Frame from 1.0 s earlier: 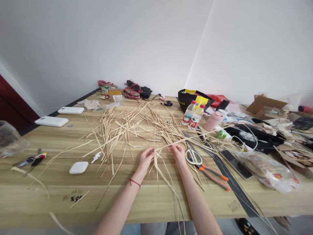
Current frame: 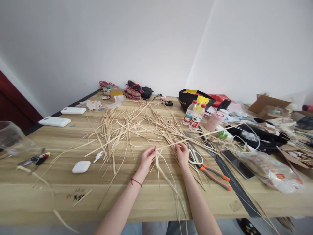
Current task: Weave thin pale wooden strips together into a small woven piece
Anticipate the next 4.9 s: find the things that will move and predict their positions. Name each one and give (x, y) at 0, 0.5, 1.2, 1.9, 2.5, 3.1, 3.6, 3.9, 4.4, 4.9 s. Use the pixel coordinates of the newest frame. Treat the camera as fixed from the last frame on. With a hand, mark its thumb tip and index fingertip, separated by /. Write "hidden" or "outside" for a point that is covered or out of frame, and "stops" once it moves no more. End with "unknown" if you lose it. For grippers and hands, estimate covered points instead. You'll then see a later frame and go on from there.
right hand: (175, 145)/(176, 143) (179, 144)/(179, 140) (187, 142)/(187, 141) (189, 142)/(187, 144) (195, 142)/(193, 140) (183, 143)/(183, 138) (183, 142)/(184, 138) (181, 143)/(187, 136) (181, 144)/(184, 139) (183, 142)/(183, 140)

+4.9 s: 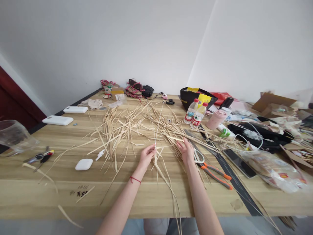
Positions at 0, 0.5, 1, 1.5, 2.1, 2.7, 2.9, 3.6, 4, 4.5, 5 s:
left hand: (157, 151)/(156, 144) (156, 150)/(155, 144) (156, 150)/(155, 144) (160, 153)/(161, 147) stops
right hand: (183, 140)/(184, 138) (180, 143)/(183, 140) (175, 145)/(180, 138) (174, 144)/(183, 134) (173, 145)/(185, 133) (172, 146)/(184, 133) (173, 146)/(183, 133) (173, 146)/(178, 135) (173, 146)/(175, 136) (169, 147)/(173, 137) (165, 151)/(165, 142)

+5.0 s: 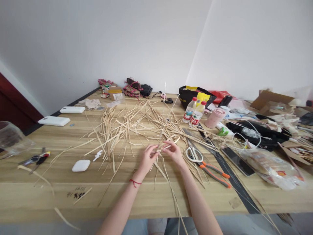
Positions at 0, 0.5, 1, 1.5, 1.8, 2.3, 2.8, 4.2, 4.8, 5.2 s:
woven piece of pale wooden strips: (159, 151) (159, 151) (158, 152) (159, 151) (158, 151) (158, 152) (158, 152) (158, 152) (155, 150) (153, 151)
left hand: (159, 153)/(159, 146) (159, 153)/(160, 147) (159, 153)/(160, 147) (159, 154)/(160, 147) (159, 152)/(159, 147) (158, 152)/(159, 148) (158, 152)/(159, 147) (159, 152)/(159, 147) (155, 149)/(153, 146) (153, 149)/(150, 146)
right hand: (163, 151)/(163, 142) (163, 150)/(163, 144) (162, 151)/(162, 146) (162, 151)/(163, 146) (162, 150)/(164, 144) (161, 150)/(163, 144) (162, 149)/(164, 144) (164, 149)/(164, 145) (159, 153)/(162, 150) (155, 152)/(154, 148)

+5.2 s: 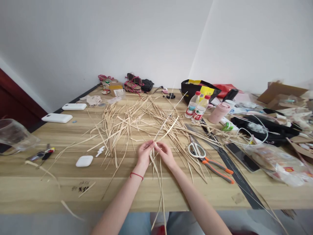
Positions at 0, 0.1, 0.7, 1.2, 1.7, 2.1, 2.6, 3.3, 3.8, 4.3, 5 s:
woven piece of pale wooden strips: (154, 147) (155, 147) (157, 148) (157, 148) (163, 145) (164, 143) (163, 144) (156, 149) stops
left hand: (155, 145)/(152, 142) (156, 145)/(152, 142) (157, 145)/(153, 144) (157, 145)/(155, 143) (146, 139)/(145, 134) (146, 140)/(147, 137) (141, 142)/(143, 140) (153, 143)/(153, 142) (152, 144)/(151, 144) (152, 144)/(152, 145) (152, 144)/(152, 142)
right hand: (156, 148)/(155, 144) (156, 148)/(155, 145) (159, 146)/(158, 146) (159, 146)/(158, 145) (165, 142)/(163, 142) (167, 141)/(165, 140) (165, 142)/(164, 141) (158, 150)/(156, 149) stops

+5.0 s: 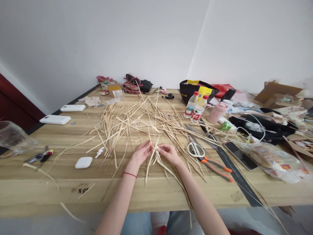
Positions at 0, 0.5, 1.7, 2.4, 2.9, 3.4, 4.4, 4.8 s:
woven piece of pale wooden strips: (156, 149) (155, 148) (160, 145) (155, 159) (155, 157) (157, 154) (157, 153) (157, 151)
left hand: (152, 144)/(152, 143) (153, 144)/(151, 142) (156, 146)/(155, 138) (149, 142)/(145, 131) (150, 141)/(150, 138) (154, 144)/(153, 143) (153, 145)/(156, 144) (152, 148)/(156, 142)
right hand: (158, 151)/(156, 149) (157, 151)/(155, 149) (162, 146)/(160, 145) (156, 161)/(154, 160) (156, 158)/(154, 158) (157, 152)/(155, 152) (158, 151)/(156, 151) (159, 150)/(157, 148)

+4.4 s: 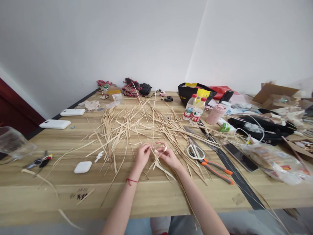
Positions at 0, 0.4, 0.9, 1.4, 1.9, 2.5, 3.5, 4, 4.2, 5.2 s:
woven piece of pale wooden strips: (156, 155) (157, 154) (159, 150) (162, 147) (166, 144) (165, 145) (163, 146) (162, 146) (162, 147) (159, 148)
left hand: (152, 147)/(155, 147) (152, 151)/(156, 144) (153, 147)/(149, 143) (157, 148)/(155, 148) (149, 148)/(148, 150) (146, 149)/(145, 151) (158, 149)/(157, 149) (160, 150)/(159, 147) (159, 151)/(159, 142) (159, 150)/(158, 148)
right hand: (157, 154)/(155, 154) (158, 152)/(156, 151) (161, 149)/(160, 147) (163, 146)/(162, 145) (169, 142)/(166, 142) (168, 143)/(166, 143) (166, 145)/(163, 144) (165, 146)/(163, 143) (165, 146)/(163, 144) (162, 148)/(159, 146)

